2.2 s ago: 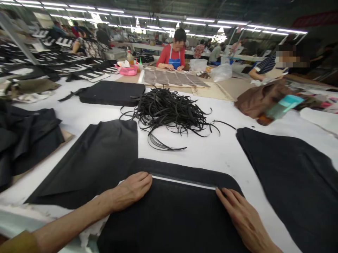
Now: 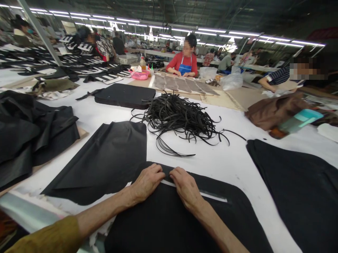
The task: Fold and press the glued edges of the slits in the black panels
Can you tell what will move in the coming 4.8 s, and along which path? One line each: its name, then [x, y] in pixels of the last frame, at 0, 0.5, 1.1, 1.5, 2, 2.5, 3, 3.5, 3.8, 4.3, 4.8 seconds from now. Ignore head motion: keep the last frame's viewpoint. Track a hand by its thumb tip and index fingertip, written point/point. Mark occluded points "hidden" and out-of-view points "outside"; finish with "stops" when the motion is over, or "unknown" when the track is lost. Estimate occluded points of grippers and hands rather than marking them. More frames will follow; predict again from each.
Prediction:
left hand: [162, 177]/[163, 181] [162, 176]/[165, 177] [163, 176]/[164, 178] [164, 174]/[164, 178] [162, 173]/[163, 177] [162, 174]/[162, 177] [166, 179]/[169, 180] [165, 189]/[173, 180] [170, 190]/[180, 181] [176, 190]/[194, 184] [149, 183]/[157, 174]
right hand: [171, 176]/[169, 178] [199, 188]/[194, 184] [211, 191]/[207, 194] [211, 188]/[209, 194] [211, 188]/[210, 192] [210, 187]/[209, 192] [212, 188]/[210, 191] [212, 189]/[210, 191] [213, 189]/[210, 191] [212, 188]/[209, 190] [209, 190]/[205, 192]

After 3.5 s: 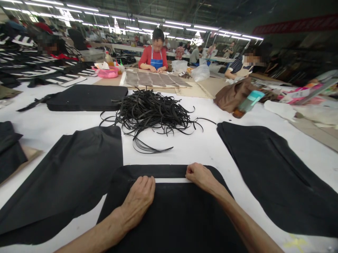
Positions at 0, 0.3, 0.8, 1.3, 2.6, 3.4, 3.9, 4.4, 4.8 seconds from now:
black slit panel: [169, 214] [169, 215] [170, 215] [167, 216] [168, 209] [166, 208] [169, 206] stops
left hand: [146, 190]/[154, 178] [151, 190]/[161, 177] [157, 188]/[174, 176] [128, 190]/[136, 177] [157, 188]/[168, 178] [169, 187]/[179, 177] [172, 194]/[190, 175] [172, 190]/[190, 175] [173, 190]/[193, 174]
right hand: [191, 176]/[189, 179] [192, 176]/[189, 178] [191, 175]/[189, 178] [188, 177]/[186, 180] [193, 175]/[191, 178] [194, 171]/[193, 175] [196, 176]/[193, 171] [198, 174]/[199, 173] [198, 175]/[197, 172]

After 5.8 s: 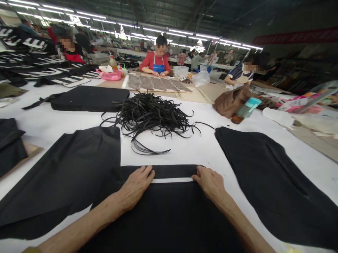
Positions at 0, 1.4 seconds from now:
left hand: [142, 186]/[154, 173] [122, 202]/[138, 183]
right hand: [196, 175]/[199, 178] [199, 190]/[188, 185]

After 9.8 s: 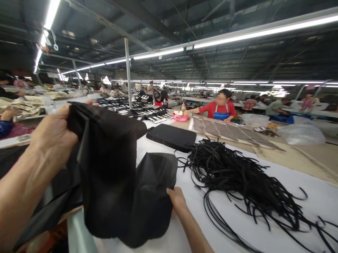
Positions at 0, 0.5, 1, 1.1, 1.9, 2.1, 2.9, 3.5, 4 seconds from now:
black slit panel: [121, 176] [159, 212] outside outside outside outside outside outside outside
left hand: [84, 105]/[88, 99] [149, 159]/[157, 152] [200, 220]/[208, 215] [210, 237]/[219, 243] outside [239, 251]/outside unknown
right hand: [166, 187]/[166, 191] [190, 209]/[193, 186] outside outside outside outside unknown

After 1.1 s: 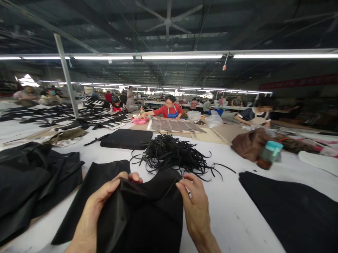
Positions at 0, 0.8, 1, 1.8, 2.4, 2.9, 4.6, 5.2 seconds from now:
black slit panel: [144, 214] [159, 215] [169, 223] [190, 242] outside outside outside outside
left hand: [122, 180]/[125, 180] [146, 183]/[148, 192] [144, 184]/[146, 189] unknown
right hand: [180, 183]/[178, 185] [191, 191]/[191, 198] [208, 188]/[210, 192] [323, 236]/[327, 248] [243, 230]/[243, 236] [244, 244]/[237, 226] outside [189, 222]/[192, 227]

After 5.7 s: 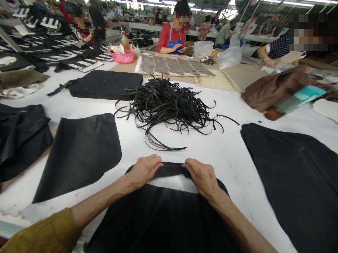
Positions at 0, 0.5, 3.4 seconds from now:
black slit panel: [166, 218] [173, 223] [186, 210]
left hand: [162, 164]/[158, 168] [159, 163]/[155, 168] [142, 167]/[140, 164]
right hand: [184, 165]/[186, 169] [203, 180]/[207, 186] [241, 207]/[221, 182]

